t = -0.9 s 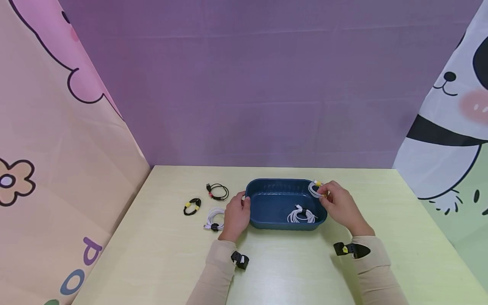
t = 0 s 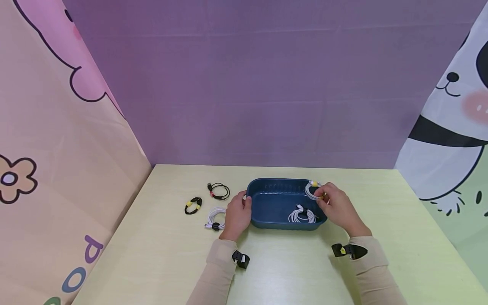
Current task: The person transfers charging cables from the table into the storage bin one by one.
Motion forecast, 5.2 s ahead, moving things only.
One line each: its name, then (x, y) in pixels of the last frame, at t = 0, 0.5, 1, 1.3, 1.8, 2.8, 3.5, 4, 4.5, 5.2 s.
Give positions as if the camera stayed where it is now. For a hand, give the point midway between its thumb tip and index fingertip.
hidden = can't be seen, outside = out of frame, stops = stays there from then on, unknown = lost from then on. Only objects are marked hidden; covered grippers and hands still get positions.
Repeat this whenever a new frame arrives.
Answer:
white coiled cable with yellow ties: (313, 190) (310, 192) (307, 193) (305, 194) (304, 194) (301, 193) (300, 197) stops
right hand: (308, 197) (305, 199) (302, 200) (300, 201) (298, 201) stops

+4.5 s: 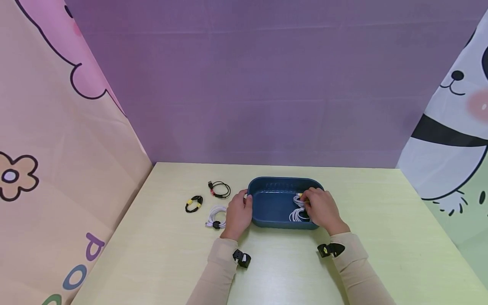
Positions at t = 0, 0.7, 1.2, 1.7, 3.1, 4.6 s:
right hand: (296, 201) (296, 201) (296, 199) (305, 188) (312, 189) (312, 192)

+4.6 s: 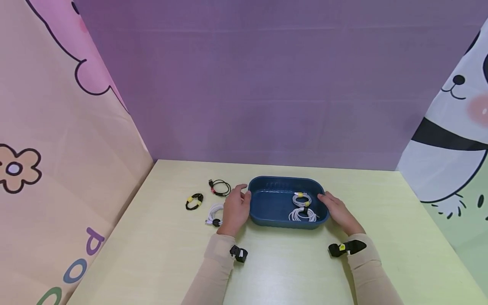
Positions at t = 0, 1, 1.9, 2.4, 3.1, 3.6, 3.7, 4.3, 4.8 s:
white coiled cable with black strap: (218, 215) (218, 215) (221, 215) (223, 215) (223, 214) (226, 212) stops
left hand: (241, 187) (216, 192) (216, 201) (215, 208) (214, 207) (216, 204) (217, 203) (221, 201) (223, 200)

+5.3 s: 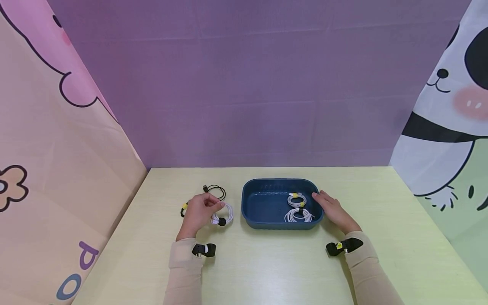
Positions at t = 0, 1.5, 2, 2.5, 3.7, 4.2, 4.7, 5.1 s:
white coiled cable with black strap: (223, 213) (227, 202) (228, 201) (229, 200) (236, 196) (239, 198) (244, 198) (248, 200)
left hand: (216, 203) (217, 192) (218, 192) (219, 190) (225, 186) (228, 188) (233, 189) (238, 191)

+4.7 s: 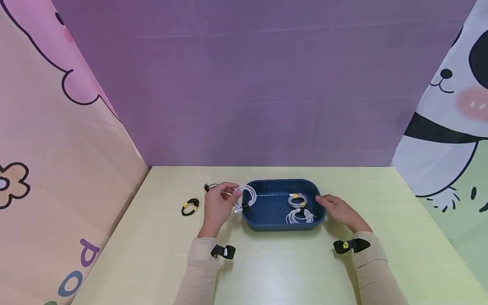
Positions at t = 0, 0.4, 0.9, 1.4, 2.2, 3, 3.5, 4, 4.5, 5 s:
white coiled cable with black strap: (245, 197) (249, 199) (251, 200) (252, 201) (261, 204) (262, 209) (264, 211) stops
left hand: (234, 188) (239, 190) (241, 191) (242, 191) (252, 194) (257, 198) (257, 202) (252, 204) (250, 204) (257, 197)

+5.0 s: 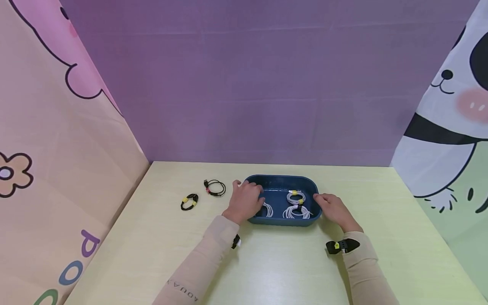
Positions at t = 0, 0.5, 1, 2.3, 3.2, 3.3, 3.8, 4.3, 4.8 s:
black coiled cable with red tie: (216, 187) (216, 187) (216, 187) (215, 189) (220, 184) (221, 183) (223, 182) (224, 181) (226, 179)
left hand: (256, 194) (230, 180) (215, 190) (212, 194) (219, 187) (219, 186) (221, 186) stops

